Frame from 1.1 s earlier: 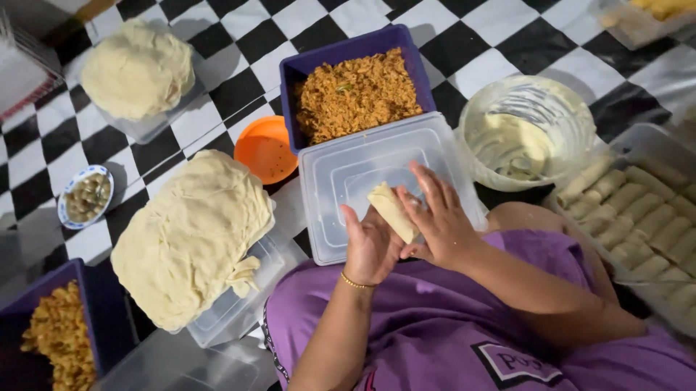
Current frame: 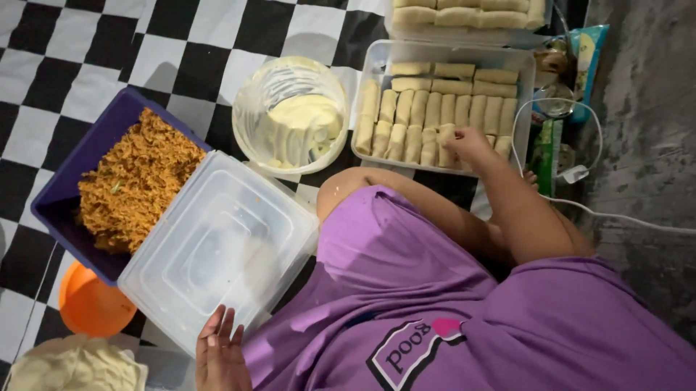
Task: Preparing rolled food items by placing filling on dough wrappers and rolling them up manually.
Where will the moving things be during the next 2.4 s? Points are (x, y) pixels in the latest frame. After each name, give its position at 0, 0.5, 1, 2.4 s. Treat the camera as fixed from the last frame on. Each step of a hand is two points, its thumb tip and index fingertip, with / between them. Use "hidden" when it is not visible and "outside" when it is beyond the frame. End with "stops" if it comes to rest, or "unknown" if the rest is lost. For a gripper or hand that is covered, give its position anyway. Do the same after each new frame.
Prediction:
thin pale dough wrapper: hidden hidden outside (37, 360)
left hand: (212, 339)/(215, 322) (198, 386)/(196, 375) outside outside
right hand: (443, 144)/(447, 146) (432, 139)/(425, 134) (294, 184)/(280, 167) (297, 187)/(286, 177)

